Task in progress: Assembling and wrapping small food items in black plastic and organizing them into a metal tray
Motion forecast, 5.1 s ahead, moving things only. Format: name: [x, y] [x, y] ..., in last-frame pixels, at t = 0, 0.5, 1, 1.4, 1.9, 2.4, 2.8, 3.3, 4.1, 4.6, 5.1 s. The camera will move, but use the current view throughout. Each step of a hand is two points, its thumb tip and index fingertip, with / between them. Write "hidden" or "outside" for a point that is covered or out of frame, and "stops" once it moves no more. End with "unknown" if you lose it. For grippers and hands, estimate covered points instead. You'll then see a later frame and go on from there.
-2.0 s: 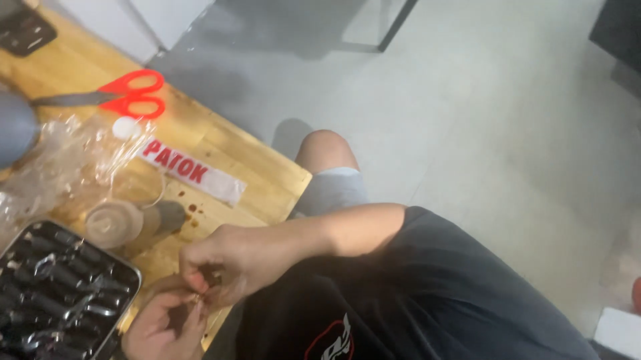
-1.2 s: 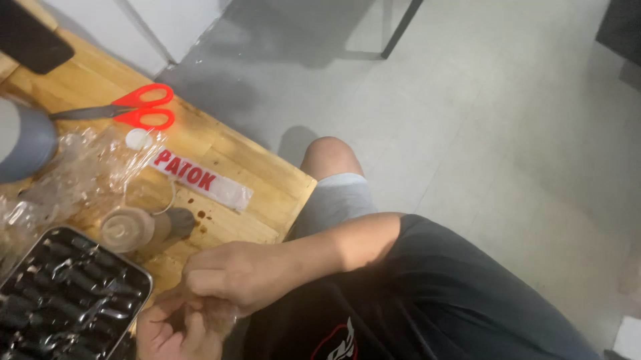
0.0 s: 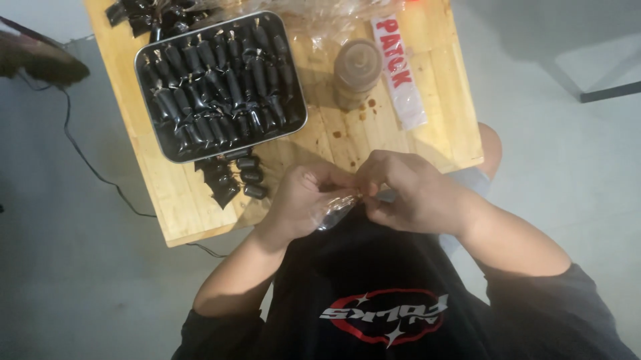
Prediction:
small plastic packet of dark sauce: [340, 205] [352, 199] [362, 184] [358, 189] [361, 204] [361, 211] [362, 214] [365, 219] [368, 212] [383, 199] [382, 202]
left hand: [363, 194]/[358, 179] [356, 179]/[357, 175] [361, 187]/[361, 182] [356, 189]/[356, 182] [364, 195]/[373, 187] [364, 205]/[377, 194] [364, 208]/[376, 198] [367, 214]/[379, 206] [372, 209]/[373, 193] [383, 203]/[390, 209] [383, 210]/[390, 212]
right hand: [357, 198]/[367, 191] [359, 171]/[357, 170] [362, 170]/[358, 169] [360, 164]/[357, 164] [379, 154]/[378, 153] [392, 152]/[391, 152] [397, 147]/[395, 150] [399, 141]/[399, 144] [416, 136]/[420, 139] [426, 136]/[434, 138] [433, 133]/[435, 139]

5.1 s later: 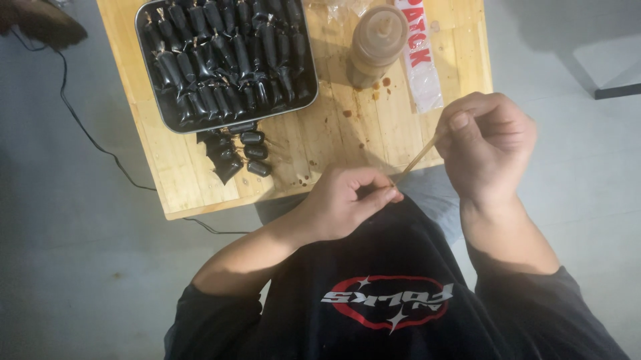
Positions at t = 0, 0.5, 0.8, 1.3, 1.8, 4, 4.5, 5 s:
small plastic packet of dark sauce: [395, 185] [402, 122] [405, 150] [390, 137] [352, 144] hidden hidden hidden
squeeze bottle of dark sauce: [376, 47] [376, 47] [376, 47] [376, 47] [376, 47] [500, 56] [515, 43] [524, 35]
left hand: [395, 194]/[402, 196] [406, 164]/[405, 134] [407, 153]/[399, 147] [395, 157]/[398, 121] [359, 135]/[360, 133] [402, 122]/[416, 120] [416, 108]/[418, 114] [417, 100]/[422, 90]
right hand: [456, 114]/[457, 121] [406, 149]/[397, 153] [415, 165]/[411, 139] [402, 136]/[410, 147] [366, 68]/outside [407, 76]/[489, 25] unknown

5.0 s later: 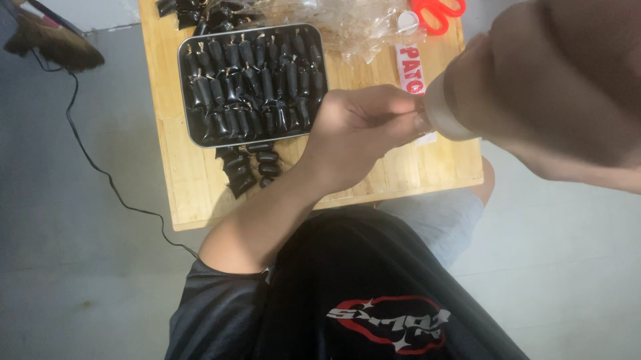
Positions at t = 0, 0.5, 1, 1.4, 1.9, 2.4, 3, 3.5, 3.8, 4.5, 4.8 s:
small plastic packet of dark sauce: hidden hidden [410, 133] [408, 127] [378, 118] [374, 129] [414, 166] [406, 181] [422, 157] [403, 129] [395, 130]
squeeze bottle of dark sauce: [501, 85] [503, 81] [499, 78] [496, 78] [432, 100] [391, 91] [393, 85] stops
left hand: [427, 122]/[430, 116] [424, 119]/[430, 118] [422, 117]/[431, 120] [419, 112]/[418, 129] [383, 109]/[387, 97] [382, 118]/[383, 100] [413, 166]/[426, 140] [420, 185]/[410, 176] [427, 164]/[405, 162] [413, 117]/[398, 123] [397, 104]/[380, 117]
right hand: [412, 26]/[361, 20] [520, 76]/[484, 54] [464, 79]/[495, 57] [431, 73]/[481, 45] [388, 106]/[417, 81] [352, 104]/[375, 102] [425, 154]/[426, 143] [426, 178]/[430, 173] [440, 165]/[438, 161] [413, 134]/[393, 125] [373, 156]/[397, 101]

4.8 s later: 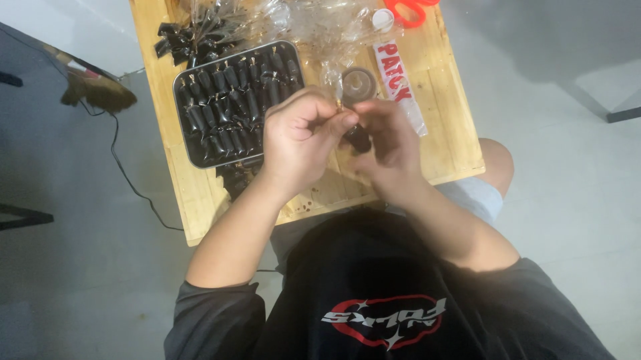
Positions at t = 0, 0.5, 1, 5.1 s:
right hand: [339, 164]/[357, 107] [337, 152]/[357, 114] [368, 128]/[339, 143] [371, 202]/[365, 190]

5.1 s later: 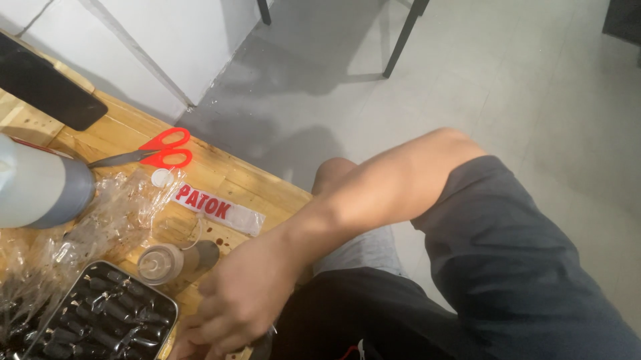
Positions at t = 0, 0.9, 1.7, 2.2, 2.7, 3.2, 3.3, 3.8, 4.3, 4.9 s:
small plastic packet of dark sauce: hidden hidden hidden hidden outside [211, 352] [216, 350] [198, 343] outside outside
right hand: [220, 353]/[216, 340] [217, 348]/[211, 327] [195, 351]/[186, 331] [202, 338]/[206, 331] [190, 348]/[188, 344] [214, 346]/[214, 342] [220, 338]/[216, 342] [215, 319]/[205, 325] [209, 330]/[203, 333] [196, 307]/[196, 315]

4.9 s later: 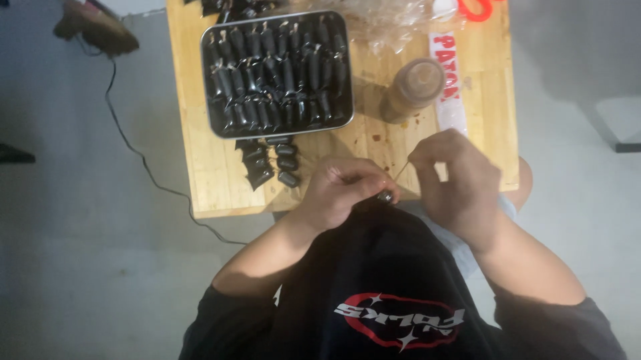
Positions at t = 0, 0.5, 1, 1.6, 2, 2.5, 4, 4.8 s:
small plastic packet of dark sauce: [384, 195] [262, 195] [259, 193] [259, 184] [262, 186] stops
left hand: [389, 183]/[398, 185] [272, 199]/[273, 185] [263, 196]/[254, 184] [277, 196]/[264, 162] [286, 186]/[273, 147] outside [413, 146]/[404, 154] [412, 133]/[413, 131]
right hand: [414, 150]/[415, 157] [334, 183]/[329, 178] [293, 215]/[301, 203] [292, 196]/[292, 185] [359, 192]/[363, 181] [431, 151]/[428, 153] [513, 105]/[509, 140] [409, 164]/[406, 167]

